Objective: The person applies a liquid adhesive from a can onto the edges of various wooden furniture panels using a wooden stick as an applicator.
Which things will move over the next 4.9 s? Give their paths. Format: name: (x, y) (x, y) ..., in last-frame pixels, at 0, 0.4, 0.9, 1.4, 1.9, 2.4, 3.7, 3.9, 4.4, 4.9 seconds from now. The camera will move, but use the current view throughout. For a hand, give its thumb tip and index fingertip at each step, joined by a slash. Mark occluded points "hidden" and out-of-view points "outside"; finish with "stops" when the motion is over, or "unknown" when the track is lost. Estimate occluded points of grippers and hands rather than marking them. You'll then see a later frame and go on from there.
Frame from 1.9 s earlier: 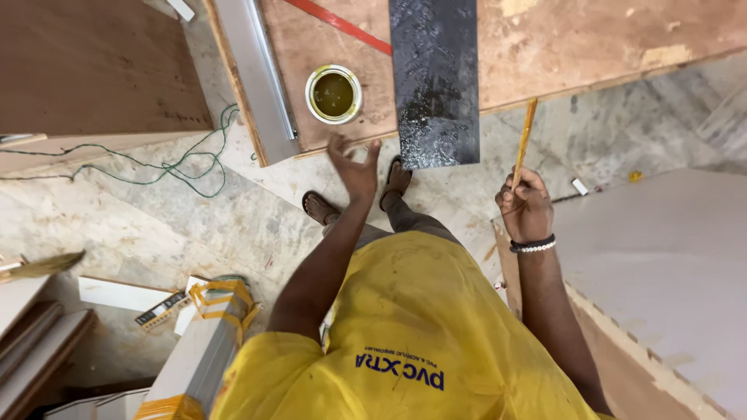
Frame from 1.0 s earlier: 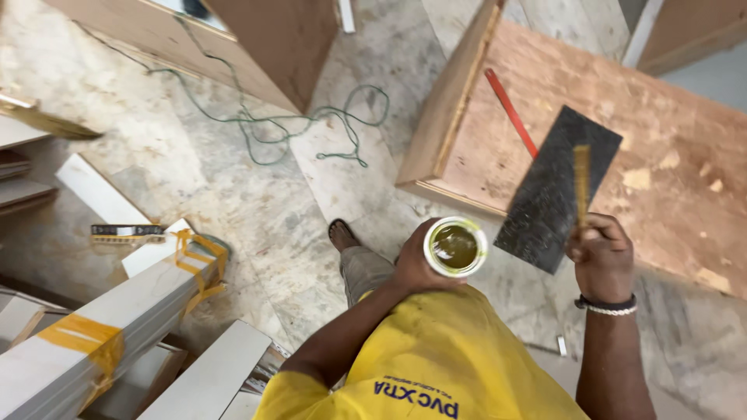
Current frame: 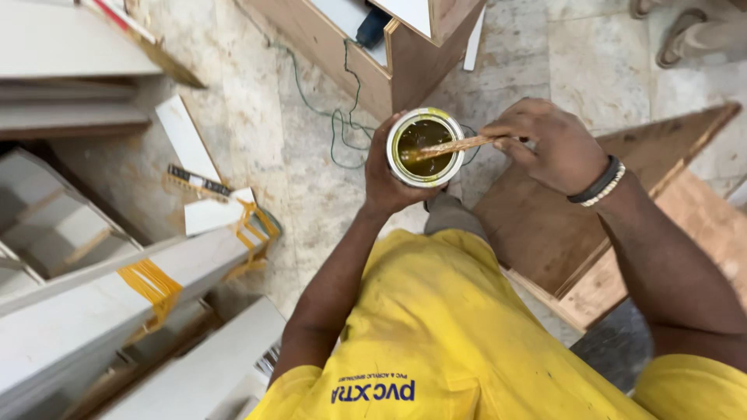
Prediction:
open round adhesive can: (425, 148) (426, 135) (440, 131) (429, 130) (431, 124) (443, 111) (470, 125) (463, 131) (458, 123) (461, 130)
wooden applicator stick: (458, 145) (460, 121) (488, 112) (477, 123) (468, 115) (497, 82) outside outside (464, 8) outside
left hand: (447, 184)/(399, 116) (451, 155)/(396, 90) (459, 166)/(400, 82) (456, 156)/(401, 81) (461, 149)/(403, 80) (486, 132)/(418, 64) (529, 137)/(457, 86) (522, 142)/(453, 92) (514, 131)/(438, 83) (518, 136)/(443, 89)
right hand: (498, 148)/(484, 132) (514, 108)/(500, 92) (531, 96)/(510, 93) (524, 123)/(505, 122) (502, 108)/(486, 119) (532, 74)/(518, 122) (486, 21)/(477, 28) (493, 13)/(480, 27) (484, 21)/(469, 41) (513, 23)/(506, 24)

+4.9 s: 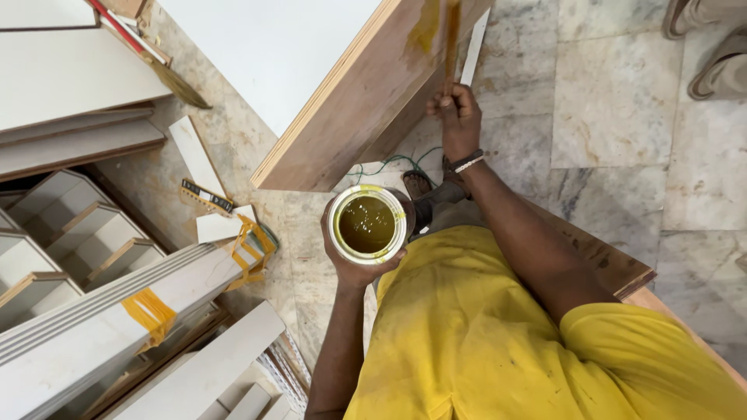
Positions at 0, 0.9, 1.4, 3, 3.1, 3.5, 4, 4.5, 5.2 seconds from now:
open round adhesive can: (369, 224) (382, 218) (401, 194) (391, 196) (390, 196) (390, 199) (389, 197) stops
wooden applicator stick: (451, 49) (427, 56) (457, 39) hidden outside (485, 8) (451, 45) (499, 24) (473, 26)
left hand: (403, 252)/(342, 197) (416, 246)/(355, 189) (437, 228)/(368, 164) (428, 226)/(366, 172) (428, 225)/(363, 171) (424, 229)/(363, 175) (425, 227)/(361, 176) (425, 232)/(361, 176) (421, 232)/(353, 176)
right hand: (445, 95)/(441, 92) (432, 88)/(430, 82) (444, 78)/(437, 79) unknown

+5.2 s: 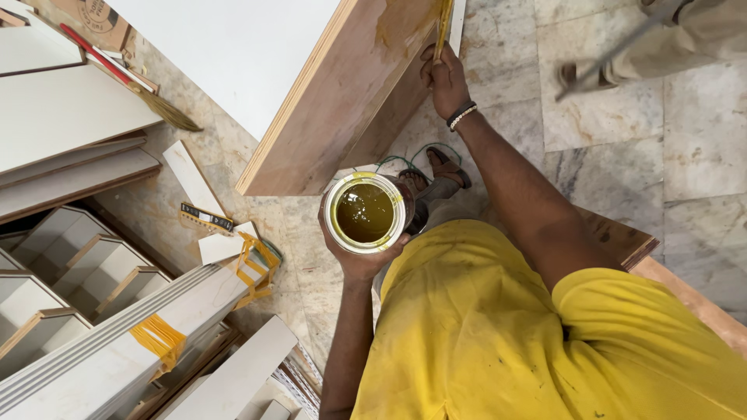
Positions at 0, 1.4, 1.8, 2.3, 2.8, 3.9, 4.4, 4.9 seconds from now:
open round adhesive can: (366, 212) (362, 219) (361, 220) (360, 220) (356, 219) (343, 210) (326, 217) (328, 212)
wooden applicator stick: (442, 28) (398, 80) (417, 50) (451, 37) (388, 114) (381, 164) (359, 184) (366, 186)
left hand: (405, 240)/(334, 191) (402, 242)/(330, 200) (401, 243)/(328, 206) (399, 243)/(328, 207) (396, 242)/(329, 206) (378, 232)/(307, 195) (364, 235)/(291, 204) (369, 230)/(291, 202)
right hand: (439, 57)/(426, 58) (420, 100)/(412, 98) (417, 81)/(408, 87) (450, 59)/(439, 73) (407, 121)/(408, 111) (423, 144)/(422, 130) (389, 171)/(382, 156) (404, 196)/(401, 189)

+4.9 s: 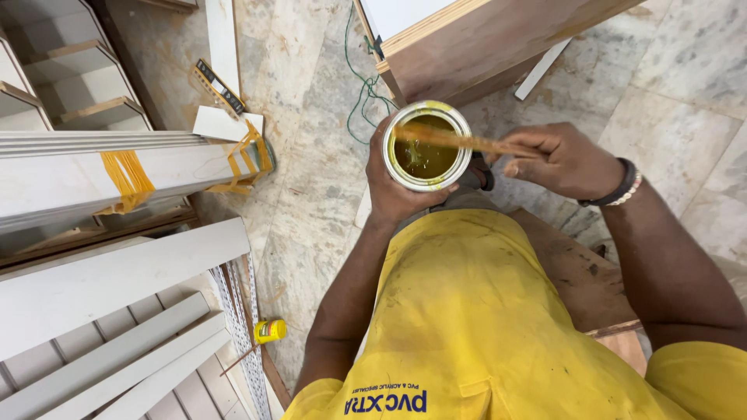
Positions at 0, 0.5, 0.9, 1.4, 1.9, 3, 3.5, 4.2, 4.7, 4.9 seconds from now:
open round adhesive can: (427, 146) (428, 148) (408, 143) (406, 154) (410, 156) (424, 158) (429, 149) (407, 161) (397, 178) (393, 175)
wooden applicator stick: (469, 142) (453, 141) (504, 76) (472, 75) (484, 67) (505, 45) (492, 58) (505, 112) (480, 128) (479, 148)
left hand: (456, 186)/(397, 115) (457, 189)/(401, 116) (445, 181)/(379, 110) (440, 190)/(381, 134) (446, 192)/(384, 135) (457, 196)/(393, 129) (463, 188)/(402, 115) (439, 198)/(377, 124) (411, 220)/(374, 131) (397, 224)/(377, 127)
right hand: (509, 171)/(499, 164) (511, 148)/(489, 158) (531, 112)/(512, 106) (477, 95)/(478, 96) (483, 94)/(467, 102) (488, 80)/(473, 94) (493, 88)/(479, 89) (491, 114)/(480, 112) (470, 139)/(473, 137) (464, 157)/(458, 157)

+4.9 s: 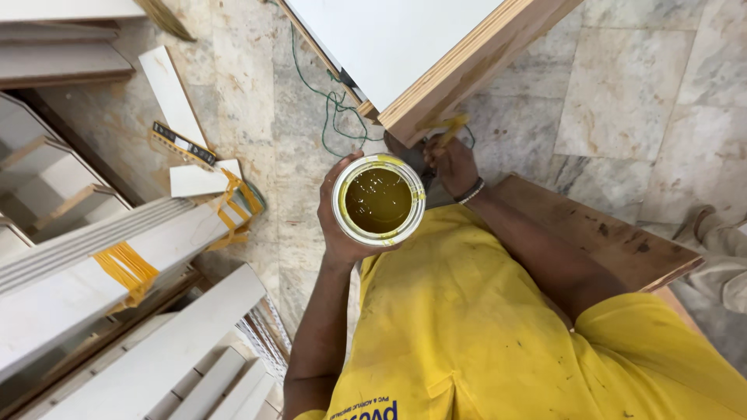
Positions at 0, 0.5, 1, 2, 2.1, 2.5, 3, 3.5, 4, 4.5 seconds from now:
open round adhesive can: (378, 199) (347, 211) (325, 214) (249, 194) (255, 199) (305, 220) (328, 225) (322, 217) (304, 199) (310, 197)
wooden applicator stick: (449, 133) (430, 146) (411, 118) (387, 144) (369, 165) (365, 248) (358, 250) (382, 232) (363, 200) (394, 144)
left hand: (400, 244)/(346, 159) (364, 252)/(330, 173) (342, 261)/(312, 176) (272, 235)/(230, 162) (273, 238)/(239, 164) (303, 256)/(292, 180) (333, 259)/(312, 186) (325, 262)/(310, 174) (317, 240)/(295, 159) (318, 241)/(300, 154)
right hand: (439, 147)/(434, 149) (419, 160)/(417, 157) (401, 147)/(400, 143) (353, 184)/(341, 184) (348, 218)/(340, 203) (411, 300)/(397, 255) (397, 274)/(399, 260) (418, 260)/(409, 247) (380, 236)/(356, 247) (374, 187)/(363, 182)

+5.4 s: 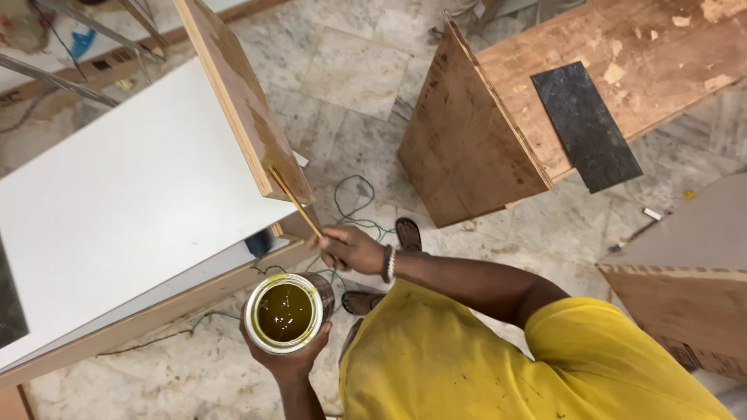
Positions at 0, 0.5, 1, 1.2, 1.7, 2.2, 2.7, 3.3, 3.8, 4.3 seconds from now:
open round adhesive can: (287, 312) (285, 307) (278, 300) (280, 298) (271, 306) (278, 297) (283, 293) (268, 290) (272, 285) (265, 291)
wooden applicator stick: (298, 204) (307, 194) (286, 204) (301, 198) (294, 204) (308, 199) (307, 195) (308, 210) (298, 212) (293, 225)
left hand: (326, 322)/(256, 298) (322, 323)/(252, 296) (318, 316)/(249, 287) (320, 314)/(251, 283) (311, 325)/(244, 289) (318, 313)/(249, 282) (326, 304)/(254, 282) (306, 311)/(243, 272) (308, 305)/(244, 266) (304, 310)/(237, 271)
right hand: (321, 237)/(311, 245) (321, 221)/(310, 235) (313, 236)/(297, 251) (317, 228)/(303, 241) (314, 237)/(304, 250) (320, 223)/(309, 237) (328, 227)/(315, 240) (326, 245)/(317, 255) (317, 244)/(310, 257) (315, 256)/(311, 269)

